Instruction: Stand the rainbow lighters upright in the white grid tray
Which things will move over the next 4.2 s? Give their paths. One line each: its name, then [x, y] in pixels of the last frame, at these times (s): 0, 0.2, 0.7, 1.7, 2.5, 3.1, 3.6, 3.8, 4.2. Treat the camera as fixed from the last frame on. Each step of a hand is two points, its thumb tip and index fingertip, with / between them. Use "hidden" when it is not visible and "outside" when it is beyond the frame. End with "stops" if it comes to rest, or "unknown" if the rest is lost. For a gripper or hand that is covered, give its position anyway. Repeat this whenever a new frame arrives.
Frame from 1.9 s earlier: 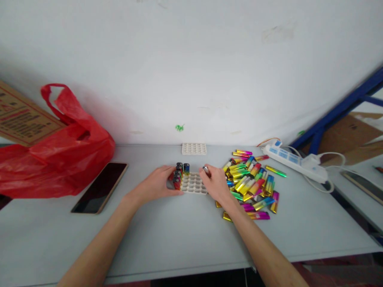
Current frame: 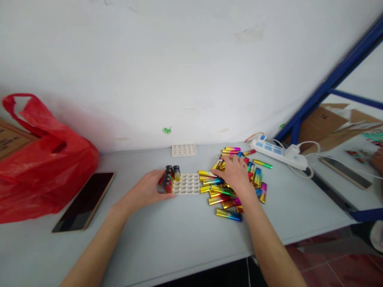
green and gold lighter: hidden hidden [221, 160] [206, 164] [203, 163] [205, 169] [201, 172] [200, 172] [186, 176]
right hand: [214, 169]/[222, 160] [216, 169]/[222, 160] [215, 161]/[217, 154] [197, 160]/[203, 164] [195, 159]/[195, 166] [202, 157]/[206, 177] [199, 165]/[203, 181] [198, 158]/[196, 179] [181, 177]/[184, 179]

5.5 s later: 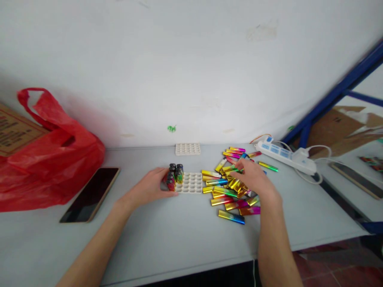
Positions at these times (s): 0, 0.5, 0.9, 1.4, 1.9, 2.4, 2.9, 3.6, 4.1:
silver and gold lighter: hidden [217, 166] [216, 165] [206, 165] [206, 167] [207, 169] [206, 169] [184, 181] [181, 180]
right hand: [232, 171]/[234, 168] [213, 166]/[218, 161] [212, 167]/[215, 157] [205, 159]/[204, 156] unknown

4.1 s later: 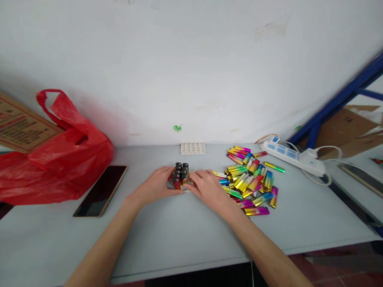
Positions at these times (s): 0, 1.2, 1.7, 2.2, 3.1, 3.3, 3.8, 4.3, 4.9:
green and gold lighter: hidden [230, 158] [216, 169] [210, 172] [205, 170] [198, 170] [189, 183] [184, 184] [184, 184]
right hand: [184, 184]/[188, 182] [230, 162]/[228, 158] [209, 160]/[218, 173] [206, 159]/[212, 178] [206, 160]/[201, 176] [194, 171]/[195, 176] [184, 185]/[188, 187] [191, 176]/[199, 184] [242, 154]/[247, 148]

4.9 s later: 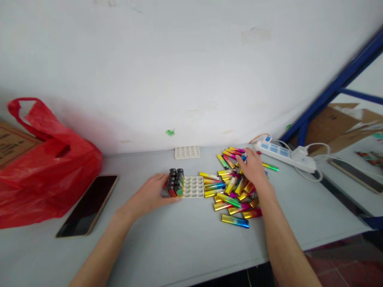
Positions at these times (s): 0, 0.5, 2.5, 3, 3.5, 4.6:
pink and gold lighter: hidden [234, 156] [205, 173] [205, 175] [198, 170] [188, 175]
right hand: [237, 155]/[241, 149] [234, 154]/[234, 153] [201, 161]/[207, 182] [200, 163]/[205, 182] [195, 169]/[192, 173] [188, 179]/[186, 172]

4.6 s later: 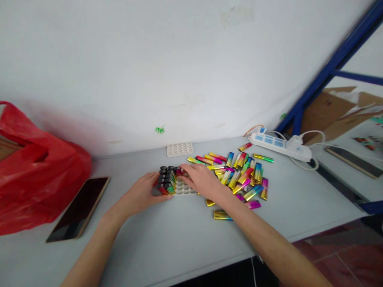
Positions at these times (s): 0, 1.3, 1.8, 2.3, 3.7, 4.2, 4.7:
red and gold lighter: hidden [203, 155] [201, 166] [201, 167] [179, 175] stops
magenta and gold lighter: hidden hidden hidden hidden hidden [215, 158] [210, 152]
right hand: [179, 178]/[177, 171] [200, 154]/[198, 155] [188, 162]/[202, 174] [190, 165]/[200, 175] [194, 167]/[196, 168] [215, 161]/[215, 159] [211, 155]/[213, 154]

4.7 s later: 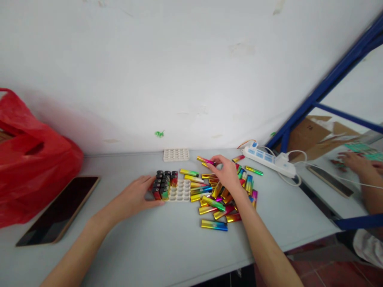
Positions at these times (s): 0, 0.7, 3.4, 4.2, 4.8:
magenta and gold lighter: [206, 161] [203, 169] [174, 185] stops
red and gold lighter: hidden hidden [206, 165] [206, 163] [194, 179]
right hand: [208, 164]/[209, 163] [194, 165]/[200, 176] [192, 172]/[194, 175] [206, 159]/[206, 158] [184, 175]/[195, 188]

